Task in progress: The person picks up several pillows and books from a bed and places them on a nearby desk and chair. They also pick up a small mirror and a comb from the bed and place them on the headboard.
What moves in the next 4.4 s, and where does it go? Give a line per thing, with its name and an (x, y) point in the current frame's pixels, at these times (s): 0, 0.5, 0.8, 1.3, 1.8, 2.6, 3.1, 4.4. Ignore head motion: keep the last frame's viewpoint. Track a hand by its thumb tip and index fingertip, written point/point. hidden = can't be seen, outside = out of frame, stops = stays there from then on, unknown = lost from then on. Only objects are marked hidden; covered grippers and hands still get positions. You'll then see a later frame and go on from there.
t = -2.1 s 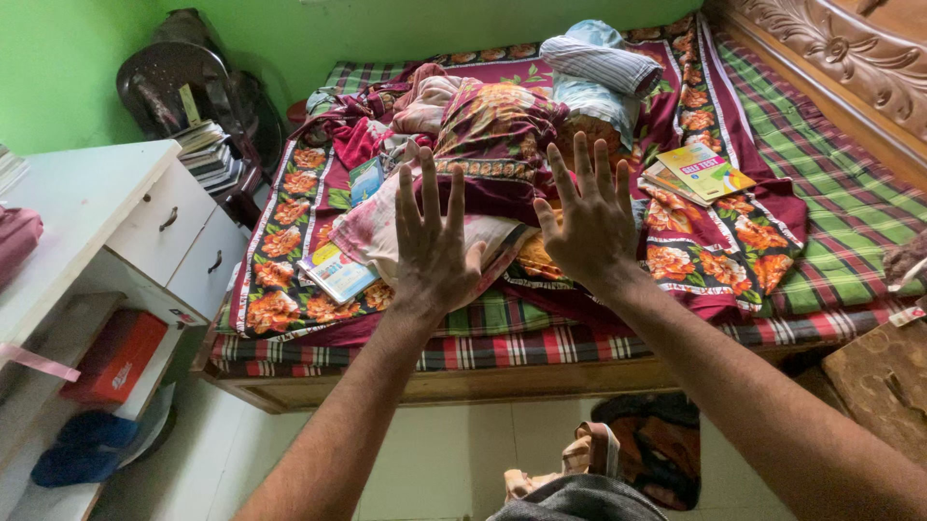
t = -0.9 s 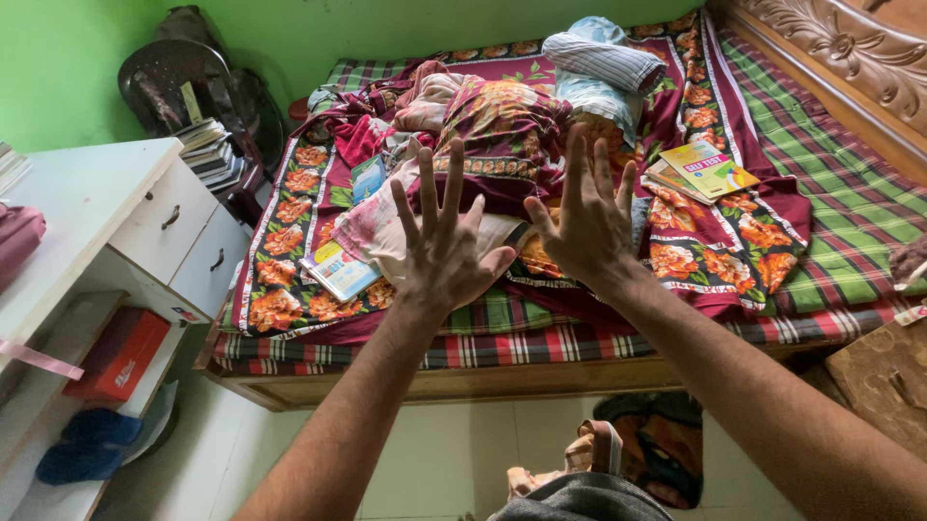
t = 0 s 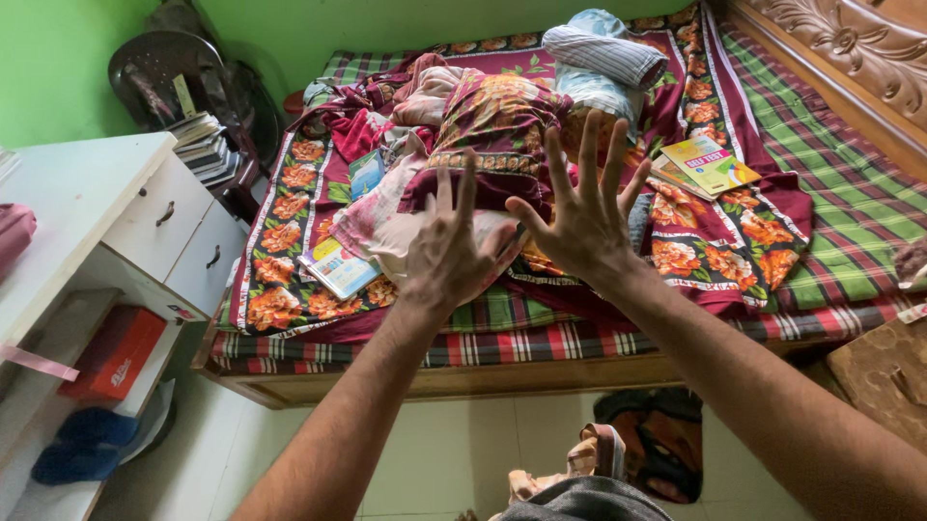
maroon floral pillow: (492, 135) (492, 135) (492, 135) (492, 135) (492, 135) (492, 135) (492, 135) (461, 123)
left hand: (515, 226)/(465, 162) (410, 173)/(430, 248) (378, 170)/(386, 244) (388, 228)/(373, 197) (416, 226)/(399, 202) (431, 187)/(416, 179) (415, 182)/(405, 180) (387, 156)/(396, 162)
right hand: (514, 207)/(559, 128) (540, 153)/(535, 220) (493, 152)/(495, 217) (442, 238)/(463, 194) (457, 201)/(478, 158) (487, 165)/(506, 147) (483, 166)/(501, 159) (502, 171)/(498, 171)

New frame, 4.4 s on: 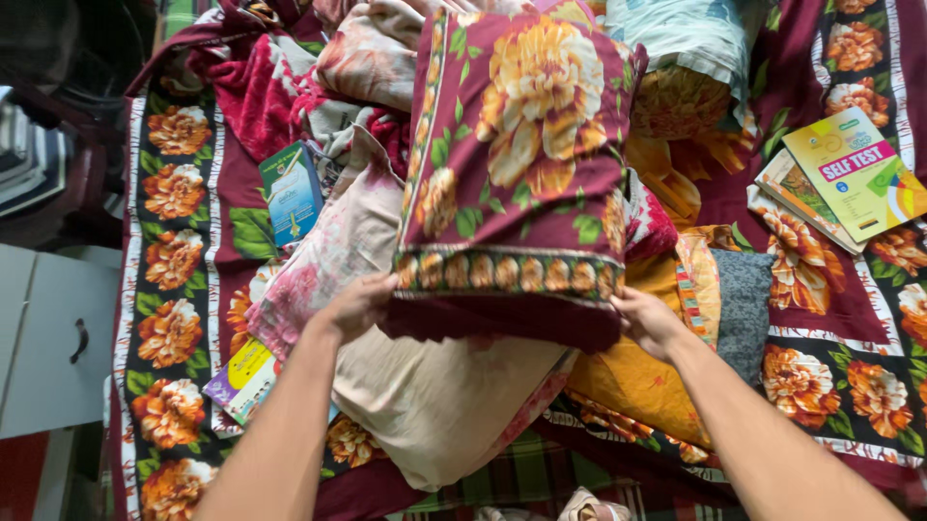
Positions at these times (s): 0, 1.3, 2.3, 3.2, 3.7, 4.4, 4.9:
maroon floral pillow: (514, 174) (546, 312) outside outside outside outside outside
left hand: (395, 280)/(410, 281) (482, 305)/(481, 318) outside outside outside outside outside
right hand: (610, 294)/(599, 288) (605, 317)/(640, 301) outside/(451, 505) outside outside outside outside

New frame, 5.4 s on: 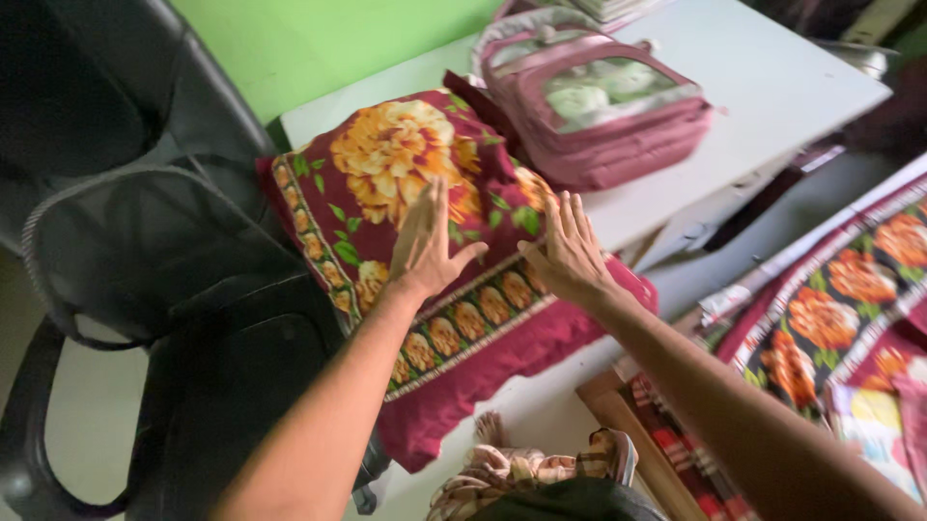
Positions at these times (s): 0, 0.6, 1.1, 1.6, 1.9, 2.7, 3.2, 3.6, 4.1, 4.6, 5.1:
beige pillow with pink flowers: (915, 434) (915, 434) (915, 434) (915, 434) (915, 434) (915, 434) outside outside outside outside outside
left hand: (488, 246)/(436, 175) (819, 362)/(898, 304) outside outside outside outside outside/(923, 459) outside outside outside outside
right hand: (523, 246)/(556, 197) (873, 369)/outside outside outside outside outside outside outside outside outside outside

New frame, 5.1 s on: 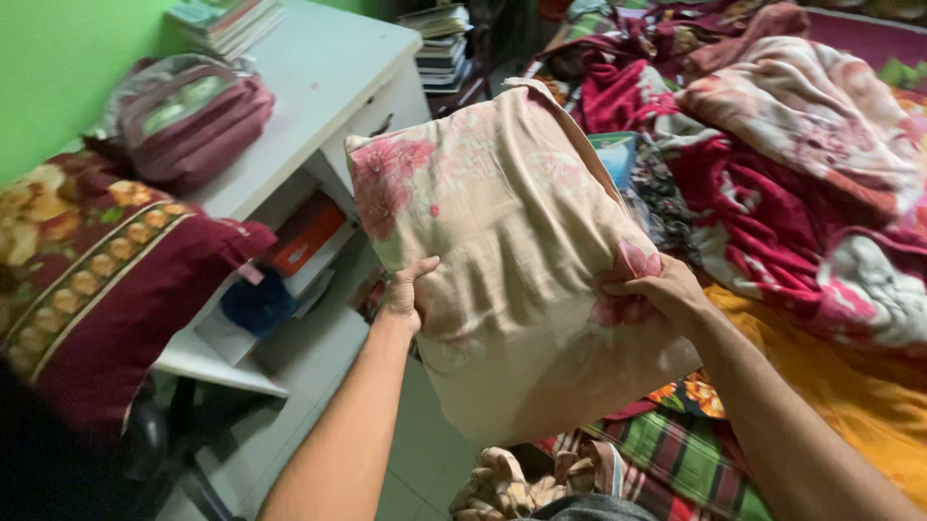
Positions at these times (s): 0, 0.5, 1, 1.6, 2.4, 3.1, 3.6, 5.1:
beige pillow with pink flowers: (519, 260) (314, 326) (68, 315) outside outside outside outside hidden
left hand: (435, 260)/(435, 249) (214, 332)/(228, 316) outside outside (14, 234)/outside (44, 223)/(7, 211) (161, 140)/(154, 117) (789, 354)/(814, 302)
right hand: (609, 286)/(611, 280) (431, 285)/(438, 271) (247, 244)/(256, 236) (108, 176)/(108, 167) (59, 203)/(54, 177) (100, 198)/(87, 170) (198, 168)/(190, 110) (876, 494)/outside

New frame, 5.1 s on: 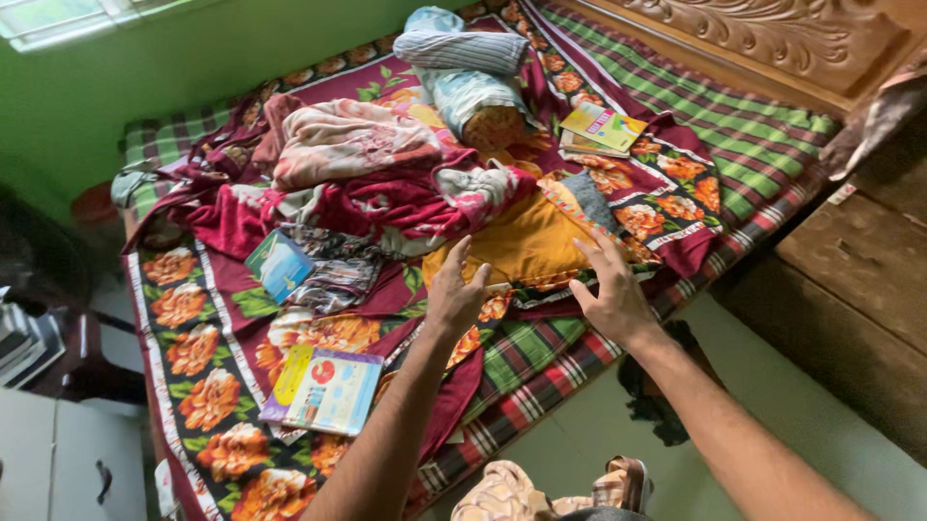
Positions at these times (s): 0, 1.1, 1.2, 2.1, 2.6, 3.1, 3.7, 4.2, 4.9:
orange pillow: (524, 243) (524, 243) (524, 243) (524, 243) (524, 243) (513, 240) (556, 168) (588, 154) (548, 156)
left hand: (487, 267)/(466, 236) (557, 201)/(541, 194) (557, 194)/(542, 190) (545, 208)/(544, 217) (596, 215)/(587, 227) (571, 245)/(564, 252) (586, 166)/(585, 168) (601, 113)/(604, 117) (454, 206)/(443, 179)
right hand: (572, 280)/(578, 238) (641, 187)/(645, 165) (640, 187)/(640, 169) (617, 205)/(607, 193) (621, 210)/(615, 201) (623, 214)/(619, 212) (616, 186)/(613, 216) (611, 164)/(598, 207) (542, 136)/(538, 137)

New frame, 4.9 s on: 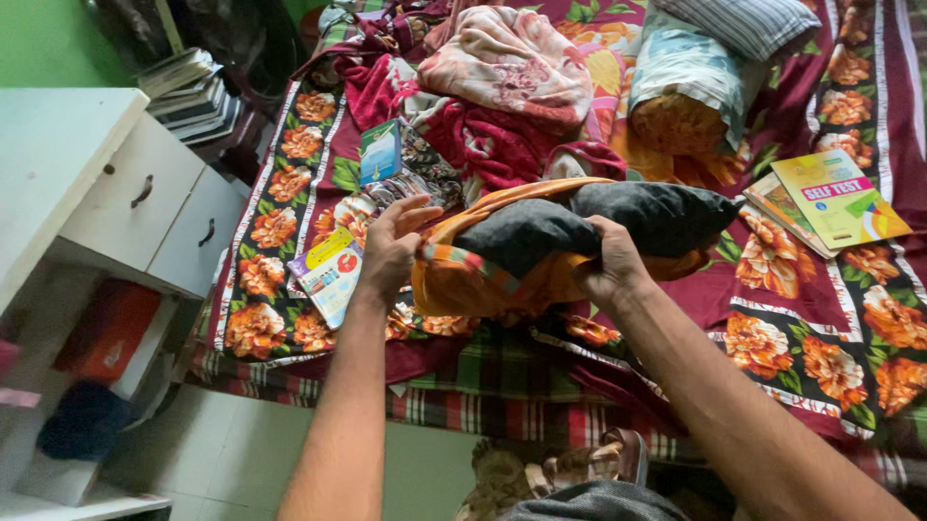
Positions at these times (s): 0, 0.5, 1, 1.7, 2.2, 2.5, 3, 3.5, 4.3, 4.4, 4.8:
orange pillow: (558, 246) (498, 263) (438, 295) (231, 392) outside outside outside outside outside outside outside
left hand: (412, 242)/(429, 203) (441, 291)/(419, 251) (352, 210)/(387, 207) outside/(38, 410) outside outside outside outside outside outside outside
right hand: (578, 214)/(570, 213) (507, 200)/(490, 194) (570, 224)/(566, 219) (308, 329)/(306, 314) (39, 410)/(60, 392) outside outside outside outside outside outside

